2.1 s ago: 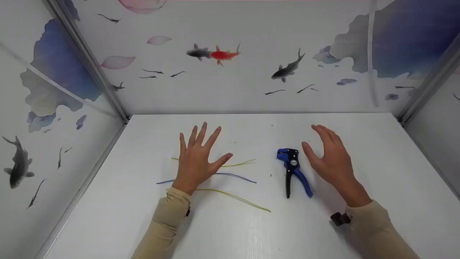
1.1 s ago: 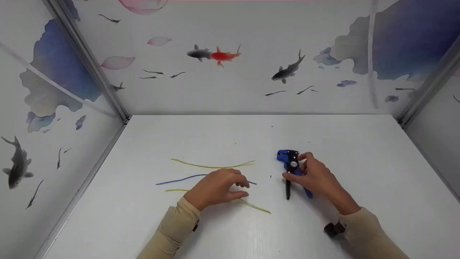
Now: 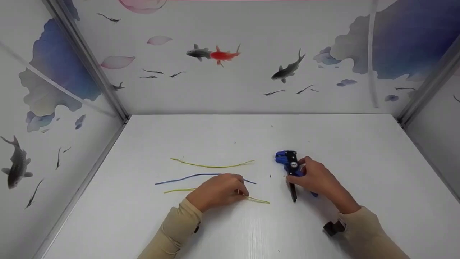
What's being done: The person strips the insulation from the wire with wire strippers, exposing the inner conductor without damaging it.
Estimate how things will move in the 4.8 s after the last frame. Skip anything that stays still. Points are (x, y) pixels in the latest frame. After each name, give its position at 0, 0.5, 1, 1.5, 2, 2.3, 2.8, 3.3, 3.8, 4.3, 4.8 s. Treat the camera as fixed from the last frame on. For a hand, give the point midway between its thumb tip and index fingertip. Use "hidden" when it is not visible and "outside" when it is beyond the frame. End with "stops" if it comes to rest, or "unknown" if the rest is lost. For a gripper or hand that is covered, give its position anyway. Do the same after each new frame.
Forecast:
blue and black wire stripper: (293, 168) (295, 168) (298, 167) (297, 159) (297, 157) (298, 160) (297, 164) (292, 174) stops
yellow wire: (218, 191) (218, 189) (220, 188) (219, 185) (218, 177) (217, 172) (215, 170) (216, 168) (216, 169) stops
left hand: (249, 197) (249, 195) (249, 194) (248, 192) (248, 180) (248, 173) (247, 166) stops
right hand: (295, 172) (298, 175) (300, 176) (294, 163) (298, 154) (298, 158) (297, 163) (293, 173) stops

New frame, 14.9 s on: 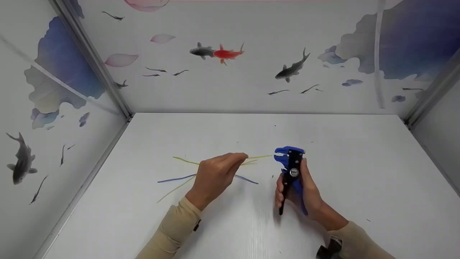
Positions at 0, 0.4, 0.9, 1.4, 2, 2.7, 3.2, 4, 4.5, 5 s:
yellow wire: (213, 167) (215, 172) (222, 189) (219, 200) stops
blue wire: (208, 173) (208, 173) (208, 173) (208, 173) (208, 173) (208, 175) (208, 174) (214, 159) (220, 154) (224, 153)
left hand: (248, 161) (253, 175) (253, 196) (250, 200) (234, 174) (228, 175) (229, 172) (237, 162) (240, 156) (240, 156)

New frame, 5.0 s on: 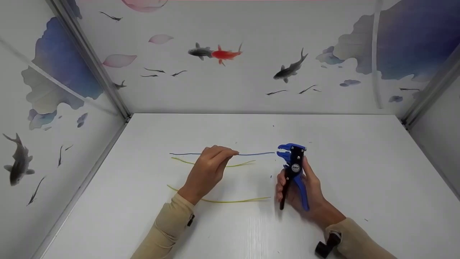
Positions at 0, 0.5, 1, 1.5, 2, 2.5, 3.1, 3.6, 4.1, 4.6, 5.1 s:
blue wire: (222, 154) (224, 154) (227, 154) (230, 155) stops

